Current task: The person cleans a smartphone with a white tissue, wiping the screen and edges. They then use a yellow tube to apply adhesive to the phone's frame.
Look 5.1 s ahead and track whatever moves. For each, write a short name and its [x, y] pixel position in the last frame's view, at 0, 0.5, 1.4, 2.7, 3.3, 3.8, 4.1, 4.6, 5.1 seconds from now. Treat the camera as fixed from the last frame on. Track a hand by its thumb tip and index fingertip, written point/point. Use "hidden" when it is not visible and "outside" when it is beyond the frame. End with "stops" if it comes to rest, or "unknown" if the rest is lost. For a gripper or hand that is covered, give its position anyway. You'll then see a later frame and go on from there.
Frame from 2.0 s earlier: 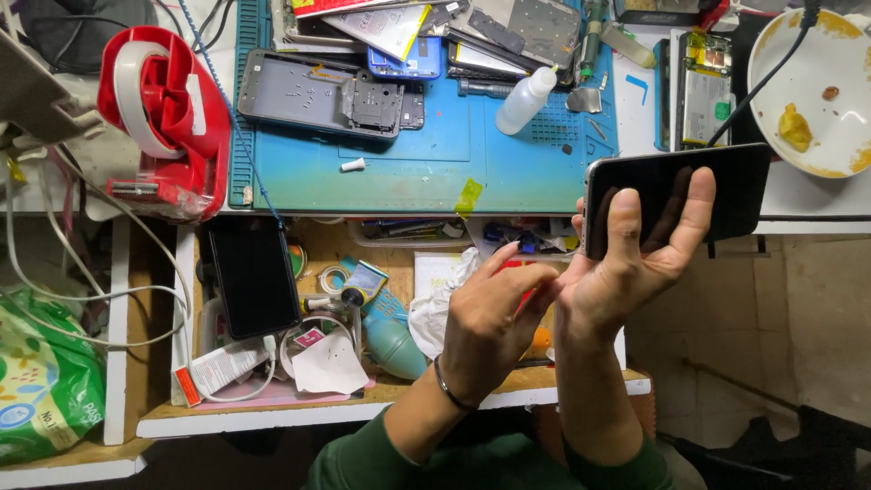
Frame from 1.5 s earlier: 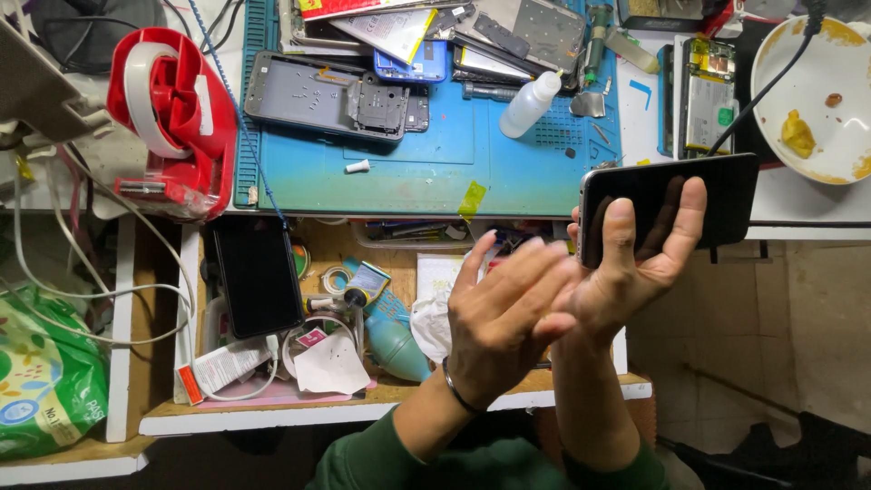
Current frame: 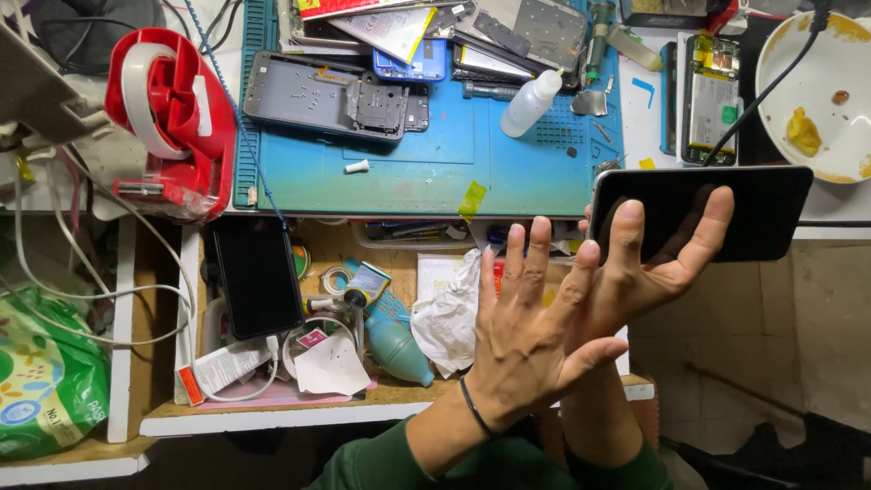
black smartphone: [700, 215] [679, 215] [620, 224] [596, 221] [596, 232] [624, 185] [625, 165] [627, 170] [634, 184]
left hand: [626, 348]/[592, 253] [618, 338]/[577, 240] [499, 234]/[498, 204] [496, 221]/[475, 160] [547, 231]/[552, 218] [528, 224]/[524, 228] [510, 217]/[509, 254] [490, 205]/[494, 161] [585, 287]/[598, 230]
right hand: [633, 201]/[724, 197] [619, 215]/[706, 202] [589, 231]/[641, 197] [589, 230]/[611, 197] [570, 246]/[614, 205] [612, 197]/[637, 161] [610, 171]/[641, 140] [597, 182]/[642, 143] [603, 194]/[648, 157]

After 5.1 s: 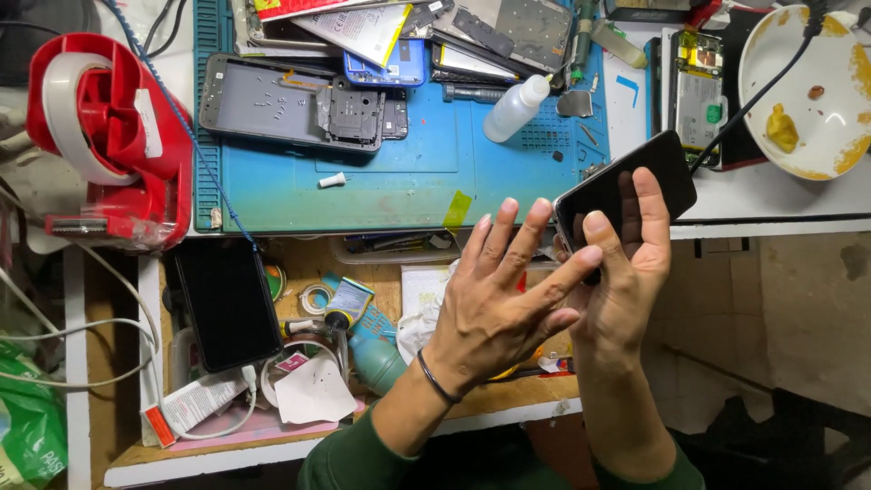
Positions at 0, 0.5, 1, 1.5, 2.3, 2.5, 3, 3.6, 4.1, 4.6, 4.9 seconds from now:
black smartphone: [626, 204] [647, 211] [573, 248] [528, 281] [617, 221] [616, 219] [616, 219] [621, 222] [623, 220] [616, 223] [625, 224]
left hand: [579, 315]/[591, 257] [520, 279]/[515, 236] [456, 220]/[530, 213] [501, 215]/[580, 237] [491, 242]/[541, 229] [490, 242]/[541, 231] [528, 277]/[539, 264] [531, 273]/[546, 231] [559, 288]/[558, 233] [572, 285]/[567, 235] [572, 288]/[570, 240]
right hand: [595, 217]/[639, 173] [609, 218]/[662, 179] [520, 308]/[578, 230] [489, 366]/[518, 261] [603, 249]/[626, 185] [598, 257]/[627, 192] [600, 255]/[625, 186] [593, 256]/[632, 188] [597, 253]/[634, 189] [602, 264]/[625, 198] [608, 264]/[639, 197]

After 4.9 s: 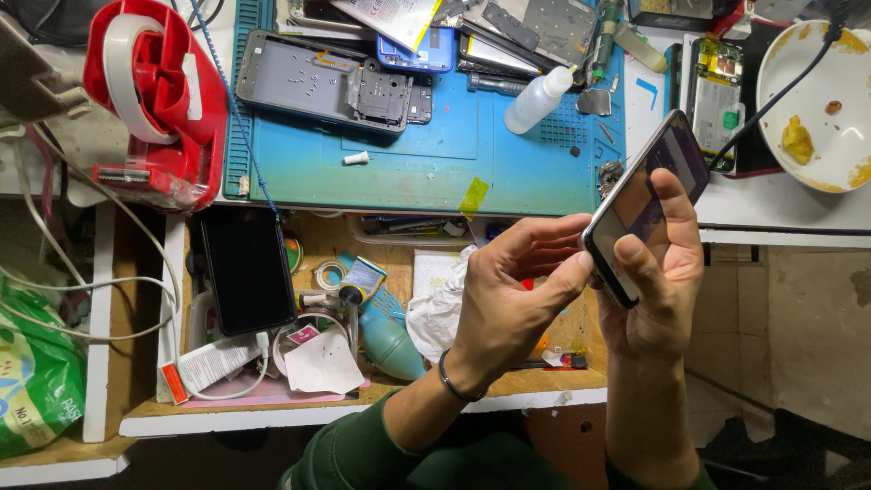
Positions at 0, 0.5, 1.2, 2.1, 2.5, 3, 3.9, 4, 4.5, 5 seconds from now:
black smartphone: [644, 206] [647, 201] [648, 206] [640, 207] [640, 205] [647, 205] [655, 212] [654, 213] [661, 230] [633, 229]
left hand: [590, 261]/[590, 216] [582, 255]/[585, 216] [601, 269]/[586, 210] [602, 244]/[587, 221] [602, 238]/[590, 218] [600, 238]/[593, 218] [616, 253]/[595, 222] [615, 265]/[596, 219] [574, 246]/[575, 230] [527, 211]/[525, 193]
right hand: [624, 247]/[657, 186] [619, 237]/[660, 177] [619, 239]/[658, 185] [627, 242]/[666, 191] [629, 238]/[667, 188] [629, 242]/[672, 189] [635, 250]/[678, 192] [628, 244]/[671, 190] [603, 257]/[675, 206] [608, 254]/[648, 202]

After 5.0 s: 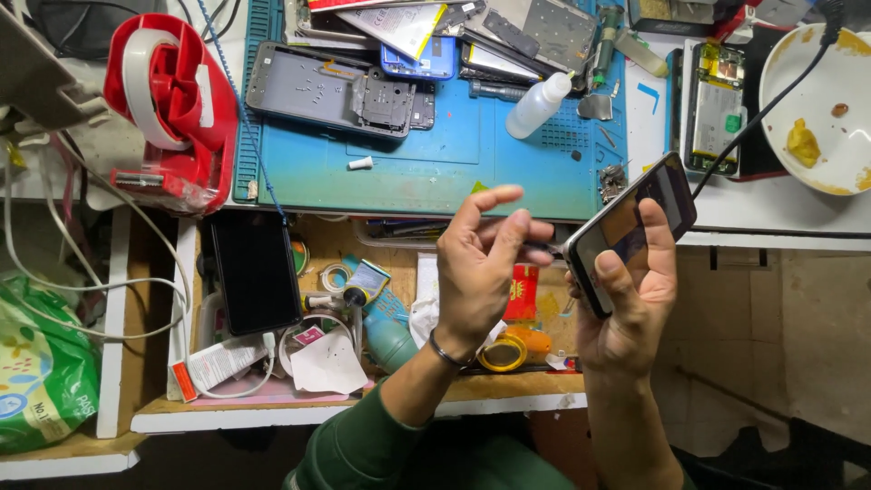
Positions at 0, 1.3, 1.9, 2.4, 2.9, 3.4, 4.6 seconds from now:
black smartphone: [630, 231] [644, 226] [647, 227] [654, 192] [677, 50] outside [692, 99]
left hand: [524, 214]/[523, 196] [584, 263]/[585, 215] [578, 267]/[583, 220] [567, 236]/[561, 210] [538, 251]/[529, 256] [529, 263]/[541, 257] [536, 251]/[538, 246]
right hand: [605, 256]/[646, 205] [610, 247]/[661, 203] [605, 251]/[663, 204] [629, 202]/[666, 163] [655, 51]/[698, 16] [639, 17]/outside [673, 107]/[711, 68]

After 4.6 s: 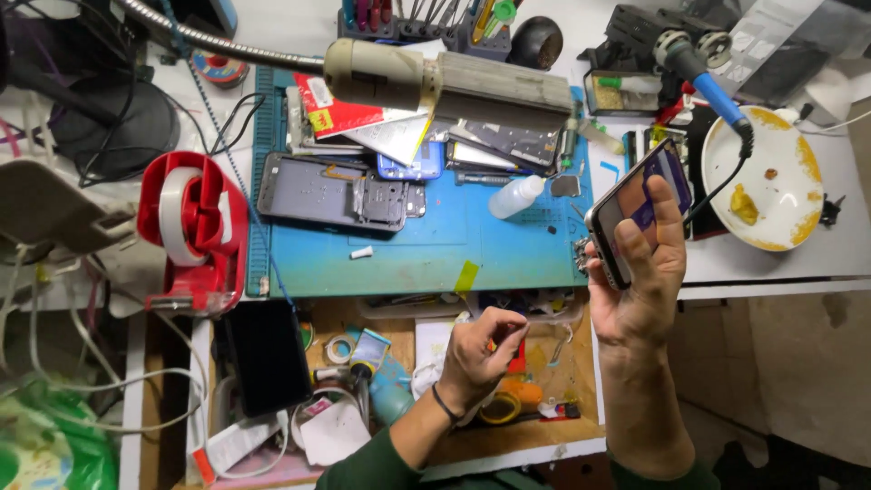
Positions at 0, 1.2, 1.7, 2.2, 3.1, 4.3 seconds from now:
black smartphone: [640, 212] [564, 271] [571, 278] [524, 315] [482, 388] [575, 280]
yellow adhesive tube: [367, 353] [367, 353] [371, 343] [378, 345] hidden [388, 371]
left hand: [522, 329]/[523, 325] [339, 385]/[340, 360] [380, 362]/[376, 339] [411, 348]/[404, 305] [445, 367]/[526, 351] [422, 370]/[396, 339]
right hand: [624, 225]/[654, 182] [548, 287]/[571, 245] [557, 288]/[581, 252] [493, 361]/[520, 294] [476, 468]/[465, 384] [569, 291]/[578, 251]

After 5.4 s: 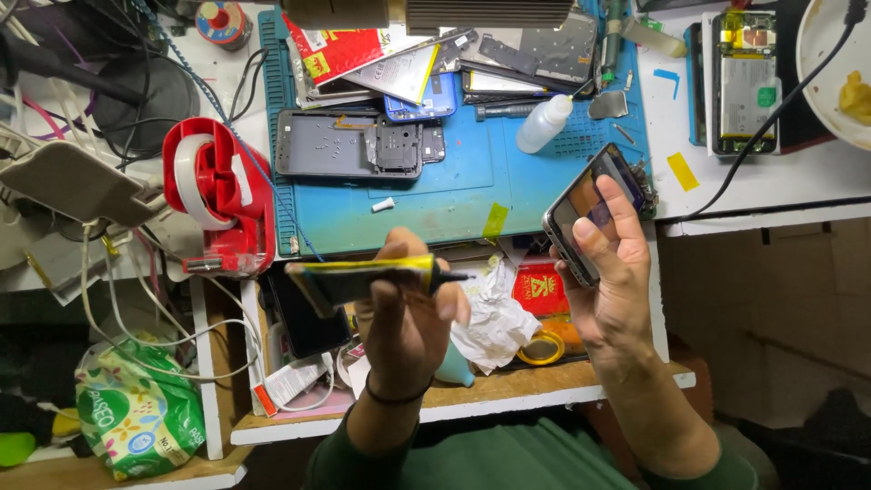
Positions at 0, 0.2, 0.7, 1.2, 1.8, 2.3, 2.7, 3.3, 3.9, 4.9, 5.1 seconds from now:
black smartphone: [596, 212] [595, 208] [588, 203] [579, 205] [584, 205] [592, 202] [605, 205] stops
yellow adhesive tube: [374, 279] [439, 239] [467, 249] [482, 252] stops
left hand: [383, 291]/[406, 248] [475, 236]/[470, 205] [510, 244]/[496, 220] [511, 240]/[511, 221] [518, 239]/[516, 219] [515, 245]/[514, 218] [512, 248]/[513, 220] [510, 246]/[513, 220] [506, 250]/[509, 225] [506, 244]/[511, 220] [505, 242]/[510, 220]
right hand: [581, 228]/[604, 185] [580, 220]/[603, 178] [570, 214]/[596, 174] [558, 212]/[587, 172] [562, 213]/[597, 173] [563, 217]/[608, 172] [570, 226]/[618, 187] [564, 222]/[623, 179] stops

